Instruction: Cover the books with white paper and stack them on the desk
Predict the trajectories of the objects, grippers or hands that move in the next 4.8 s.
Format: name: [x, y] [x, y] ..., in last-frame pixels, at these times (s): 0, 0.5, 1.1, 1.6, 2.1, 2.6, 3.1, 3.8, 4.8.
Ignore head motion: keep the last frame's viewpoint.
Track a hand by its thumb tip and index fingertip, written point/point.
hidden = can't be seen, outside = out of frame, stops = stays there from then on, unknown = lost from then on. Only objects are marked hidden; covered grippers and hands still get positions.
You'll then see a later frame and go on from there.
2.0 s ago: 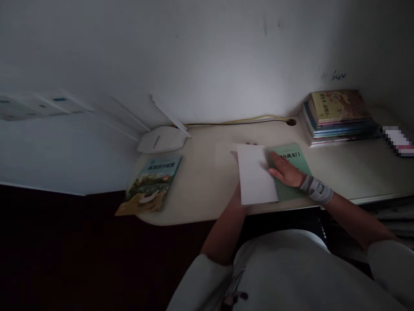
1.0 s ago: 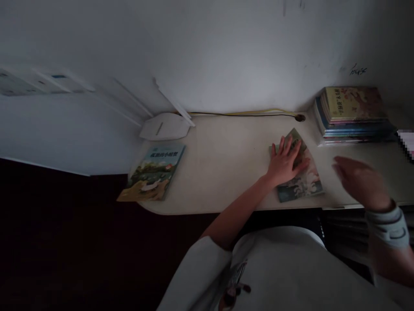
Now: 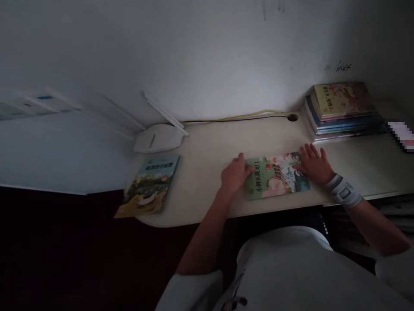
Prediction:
left hand: [253, 165]/[244, 155] [272, 178]/[265, 161] [249, 157]/[248, 158] [247, 158]/[248, 160] [247, 158]/[248, 161] [240, 156]/[236, 146] [246, 167]/[247, 166] [249, 160]/[247, 157] [273, 167]/[269, 157]
right hand: [296, 163]/[301, 147] [281, 178]/[282, 159] [293, 150]/[298, 152] [295, 150]/[295, 150] [296, 148]/[293, 145] [303, 146]/[303, 145] [303, 156]/[304, 156] [293, 151]/[297, 151] [281, 170]/[283, 153]

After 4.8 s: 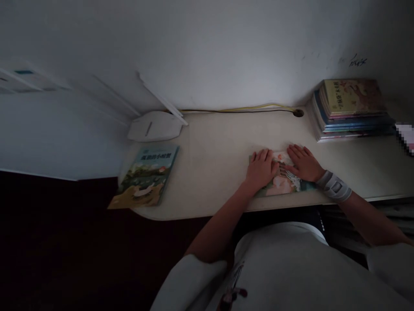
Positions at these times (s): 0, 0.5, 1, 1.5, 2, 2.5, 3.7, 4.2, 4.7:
green illustrated book: [281, 173] [282, 175] [280, 176] [286, 160] [287, 179] [284, 167] [346, 97] [345, 99] [352, 96]
left hand: [277, 164]/[272, 153] [275, 150]/[269, 152] [251, 154]/[254, 162] [252, 150]/[255, 150] [248, 174]/[252, 180] [252, 164]/[251, 159] unknown
right hand: [285, 167]/[287, 149] [285, 165]/[287, 149] [285, 166]/[287, 150] [317, 133]/[311, 132] [317, 175]/[315, 179] [314, 154]/[321, 164] [365, 90]/[362, 89] [357, 95]/[355, 94] [371, 84]/[371, 82]

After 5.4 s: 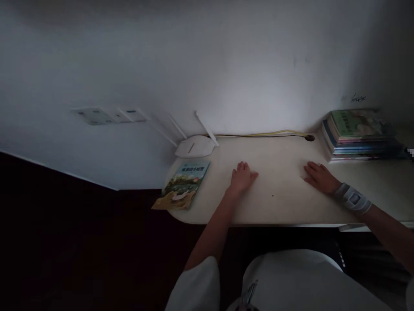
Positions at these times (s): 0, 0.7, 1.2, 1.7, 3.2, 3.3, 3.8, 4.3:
blue illustrated book: [184, 185] [184, 185] [184, 185] [184, 185] [186, 181] [193, 170] [289, 177] [284, 174]
clear plastic book cover: [279, 180] [294, 176] [268, 175] [291, 180] [288, 178] stops
left hand: [255, 173]/[248, 163] [297, 202]/[301, 191] [228, 194]/[219, 190] [290, 205]/[286, 188] [172, 163]/[166, 174] [161, 158]/[160, 166] [264, 164]/[264, 170] [272, 164]/[274, 171]
right hand: [306, 179]/[304, 169] [323, 188]/[318, 177] [302, 206]/[296, 194] [330, 204]/[323, 192] [325, 194]/[319, 186] [324, 194]/[318, 186] [310, 199]/[310, 170] [292, 204]/[293, 172]

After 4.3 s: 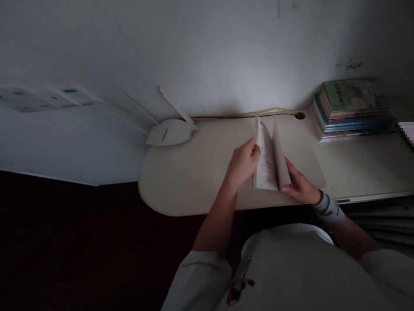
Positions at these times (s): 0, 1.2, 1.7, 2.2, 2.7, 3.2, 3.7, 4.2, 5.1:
blue illustrated book: [272, 158] [267, 164] [263, 163] [266, 164] [262, 166] [263, 166] [269, 166] [264, 169] [265, 167]
clear plastic book cover: [285, 166] [276, 167] [273, 167] [274, 168] [272, 169] stops
left hand: [257, 148]/[260, 156] [281, 183]/[294, 176] [279, 182]/[290, 173] [283, 184]/[295, 174] [279, 183]/[289, 176] [283, 183]/[292, 175] [287, 188]/[301, 177] [284, 188]/[292, 181] [291, 183]/[299, 173]
right hand: [280, 190]/[281, 155] [302, 171]/[307, 158] [306, 172]/[306, 162] [309, 171]/[307, 161] [301, 175]/[307, 162] [309, 171]/[304, 163] [311, 170]/[307, 162] [302, 174]/[305, 165] [310, 168]/[305, 166]

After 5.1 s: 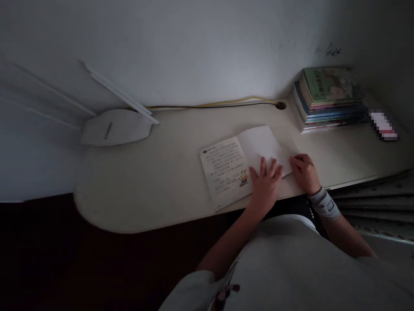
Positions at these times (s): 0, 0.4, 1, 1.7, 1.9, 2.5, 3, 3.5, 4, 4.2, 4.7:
blue illustrated book: [245, 164] [246, 170] [251, 164] [255, 166] [254, 164] [260, 169] [261, 167] [263, 167] [264, 167] [261, 167] [266, 166]
clear plastic book cover: [252, 168] [251, 171] [255, 166] [255, 168] [254, 166] [258, 170] [259, 169] [260, 169] [260, 169] [259, 169] [262, 167]
left hand: [274, 179]/[282, 168] [272, 189]/[283, 178] [276, 187]/[286, 176] [229, 177]/[219, 164] [228, 176]/[218, 163] [231, 176]/[220, 166] [231, 177]/[222, 165] [230, 178]/[220, 165] [232, 177]/[220, 167] stops
right hand: [292, 162]/[288, 160] [291, 163]/[287, 155] [289, 165]/[287, 157] [257, 181]/[252, 159] [251, 186]/[247, 164] [257, 189]/[254, 165] [241, 184]/[237, 163] [232, 181]/[231, 161] [246, 162]/[244, 145] [258, 153]/[258, 139] [262, 152]/[261, 138]

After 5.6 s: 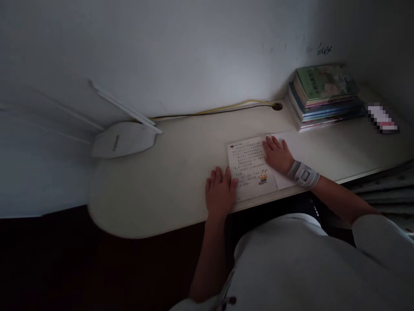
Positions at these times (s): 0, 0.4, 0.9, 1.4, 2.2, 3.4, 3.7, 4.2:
left hand: [233, 179]/[227, 169] [234, 179]/[227, 169] [218, 164]/[228, 160] [288, 162]/[284, 147] [237, 158]/[236, 151] [251, 172]/[237, 156] [254, 175]/[241, 159] [256, 175]/[242, 160]
right hand: [266, 155]/[263, 142] [261, 157]/[261, 144] [258, 161]/[258, 147] unknown

